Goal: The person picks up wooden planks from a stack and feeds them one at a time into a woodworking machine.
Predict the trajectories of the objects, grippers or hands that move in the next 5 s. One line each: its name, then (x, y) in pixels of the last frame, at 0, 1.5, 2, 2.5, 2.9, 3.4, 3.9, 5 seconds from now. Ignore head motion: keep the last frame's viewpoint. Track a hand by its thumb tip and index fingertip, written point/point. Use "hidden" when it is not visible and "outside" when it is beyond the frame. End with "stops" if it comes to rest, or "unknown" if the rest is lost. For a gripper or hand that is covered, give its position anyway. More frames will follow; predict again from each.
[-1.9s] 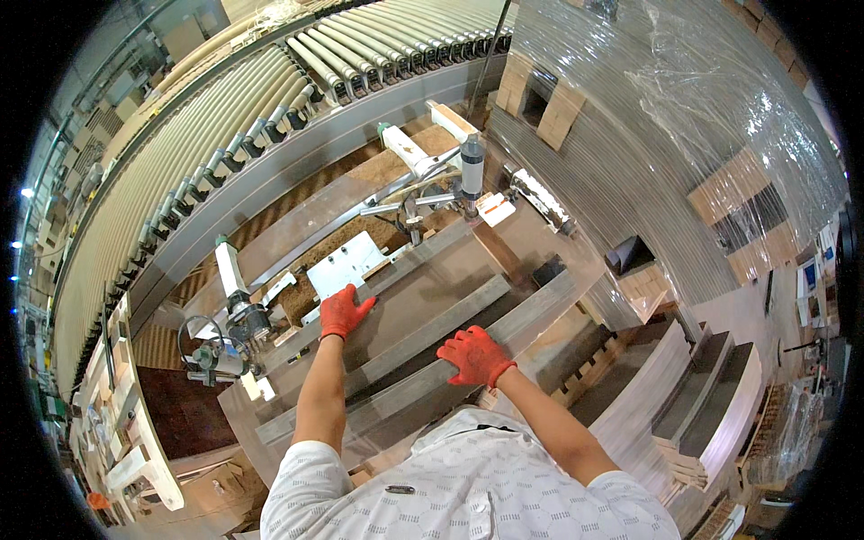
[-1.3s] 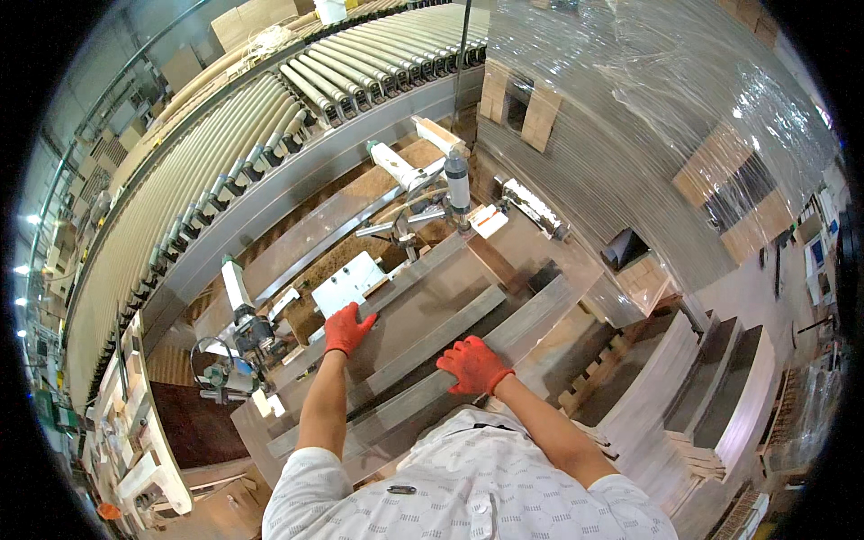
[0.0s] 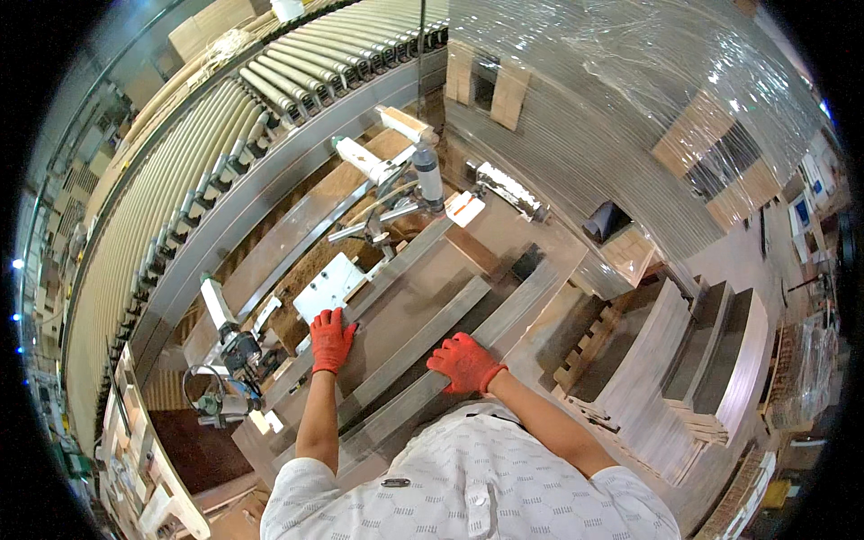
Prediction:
long grey wooden plank: (359, 306) (394, 325) (398, 356) (391, 364) (384, 372) (386, 371) (386, 366) (381, 371)
long grey wooden plank: (439, 379) (439, 379) (427, 386) (422, 366) (417, 377) (419, 372) (420, 365) (422, 384)
stack of grey wooden planks: (441, 390) (441, 390) (441, 390) (441, 390) (441, 390) (441, 390) (441, 390) (419, 396)
left hand: (354, 326)/(339, 312) (387, 351)/(370, 331) (380, 398)/(363, 376) (372, 401)/(359, 378) (370, 402)/(361, 379) (364, 402)/(361, 382) (363, 400)/(360, 380) (400, 436)/(375, 408)
right hand: (448, 390)/(436, 366) (447, 391)/(438, 365) (444, 391)/(432, 364) (448, 324)/(432, 292) (461, 335)/(440, 299) (464, 356)/(448, 330) (518, 296)/(489, 271) (523, 307)/(502, 294)

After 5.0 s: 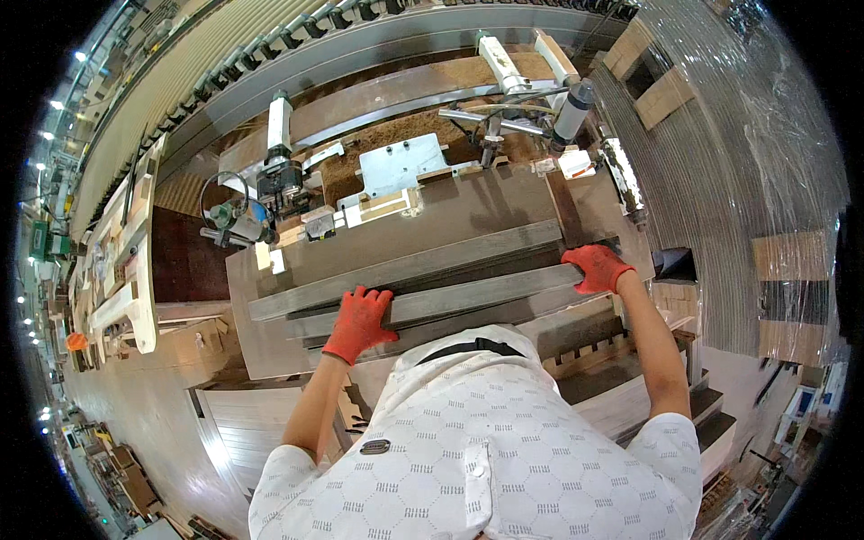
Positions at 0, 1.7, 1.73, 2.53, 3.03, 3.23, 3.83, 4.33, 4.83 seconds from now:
long grey wooden plank: (443, 298) (425, 303) (423, 304) (452, 334) (412, 313) (414, 307) (400, 315) (415, 321) (444, 313)
stack of grey wooden planks: (443, 310) (429, 316) (427, 316) (411, 315) (414, 320) (415, 314) (400, 322) (413, 327) (444, 321)
left hand: (394, 338)/(387, 297) (377, 361)/(365, 337) (378, 362)/(367, 338) (362, 364)/(359, 338) (338, 343)/(336, 312) (338, 339)/(335, 311) (268, 343)/(264, 330) (278, 343)/(274, 332) (315, 304)/(317, 283)
right hand: (576, 286)/(564, 262) (572, 311)/(572, 274) (571, 311)/(571, 276) (590, 312)/(586, 285) (545, 297)/(535, 261) (546, 291)/(537, 261) (591, 261)/(586, 250) (600, 278)/(595, 265) (525, 257)/(512, 221)

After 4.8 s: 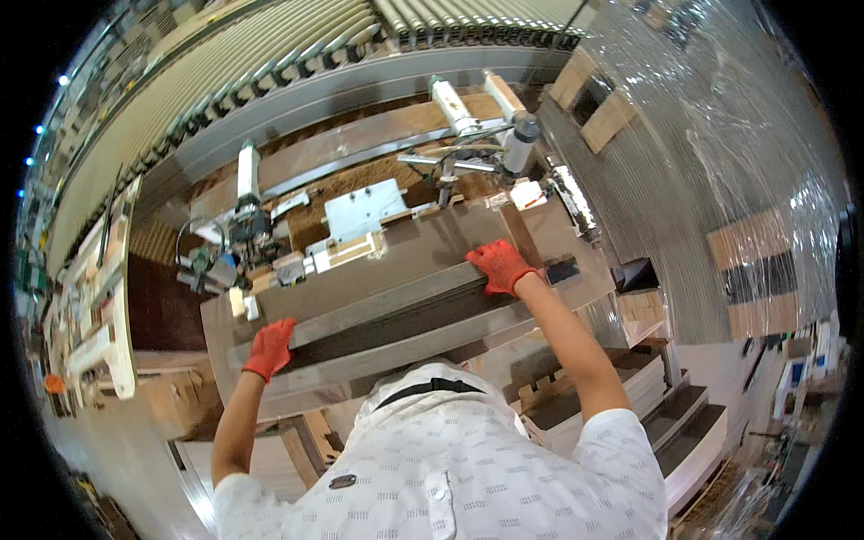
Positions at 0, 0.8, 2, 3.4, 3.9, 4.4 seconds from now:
long grey wooden plank: (371, 308) (408, 304) (402, 300) (386, 242) (389, 242) (380, 247)
left hand: (292, 349)/(292, 328) (298, 337)/(302, 324) (337, 348)/(330, 313) (375, 258)/(365, 237) (389, 250)/(374, 236) (398, 247)/(376, 240)
right hand: (489, 288)/(473, 256) (551, 198)/(554, 204) (536, 195)/(544, 197) (541, 320)/(553, 319) (544, 318)/(557, 319) (549, 315)/(559, 315)

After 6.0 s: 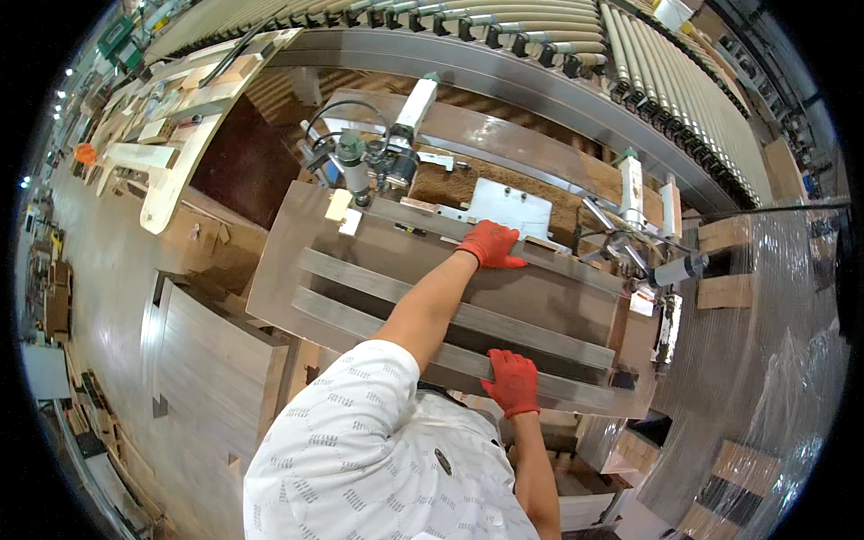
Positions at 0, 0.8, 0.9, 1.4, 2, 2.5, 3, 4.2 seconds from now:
long grey wooden plank: (502, 247) (492, 242) (487, 235) (494, 234) (492, 236) (498, 275) (462, 308) (460, 315)
long grey wooden plank: (452, 356) (452, 356) (452, 356) (452, 356) (452, 356) (452, 356) (462, 359) (493, 242)
left hand: (521, 265)/(503, 243) (505, 258)/(507, 233) (491, 253)/(493, 230) (491, 251)/(495, 230) (485, 250)/(492, 227) (495, 294)/(503, 269) (443, 325)/(458, 298) (475, 252)/(481, 231)

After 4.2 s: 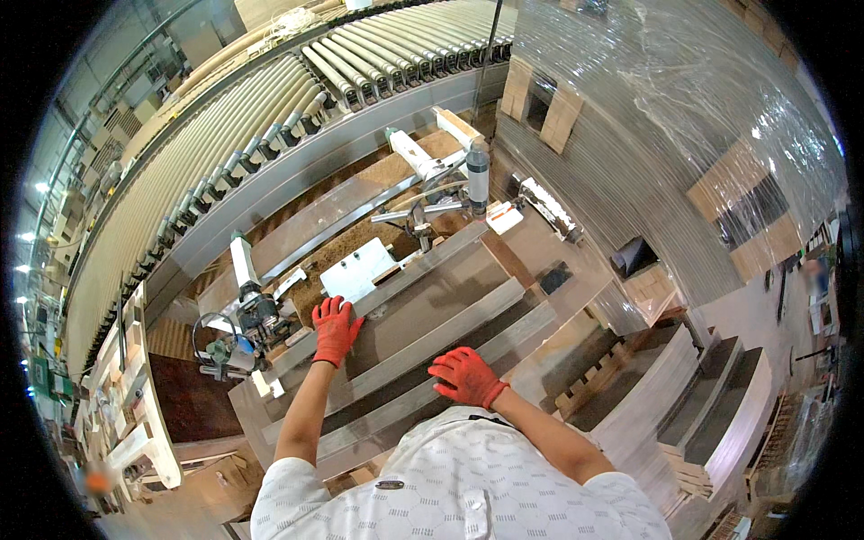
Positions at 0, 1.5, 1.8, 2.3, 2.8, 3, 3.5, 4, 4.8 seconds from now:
long grey wooden plank: (371, 300) (365, 305) (364, 308) (371, 298) (373, 294) (374, 293) (378, 298) (378, 289) (391, 293)
left hand: (362, 321)/(350, 305) (399, 298)/(379, 294) (396, 298)/(376, 296) (390, 300)/(369, 299) (381, 301)/(362, 297) (383, 302)/(362, 299) (387, 306)/(370, 295) (382, 303)/(369, 288) (383, 314)/(374, 295)
right hand: (437, 388)/(433, 370) (467, 392)/(452, 370) (463, 393)/(450, 371) (452, 397)/(439, 376) (441, 398)/(430, 378) (442, 399)/(429, 379) (449, 398)/(437, 379) (445, 393)/(434, 374) (442, 393)/(433, 376)

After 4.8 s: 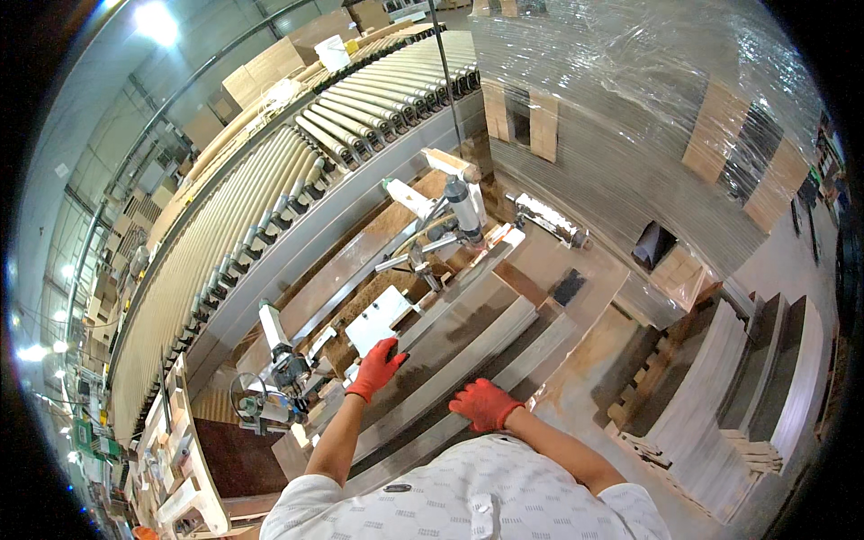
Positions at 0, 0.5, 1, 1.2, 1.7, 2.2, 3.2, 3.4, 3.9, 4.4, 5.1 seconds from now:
long grey wooden plank: (412, 335) (433, 375) (427, 392) (418, 397) stops
long grey wooden plank: (456, 420) (455, 422) (460, 420) (457, 413) (399, 365) (399, 341) (402, 335) stops
left hand: (406, 356)/(396, 339) (409, 416)/(397, 393) (417, 421)/(403, 393) (448, 440)/(425, 413) (406, 378)/(387, 370) (393, 359)/(377, 347) (401, 349)/(382, 345) stops
right hand: (474, 424)/(462, 408) (471, 426)/(456, 408) (467, 431)/(454, 414) (468, 423)/(448, 402) (471, 393)/(465, 376) (467, 412)/(460, 395) (471, 429)/(458, 405) (471, 429)/(459, 406) (469, 426)/(457, 403) stops

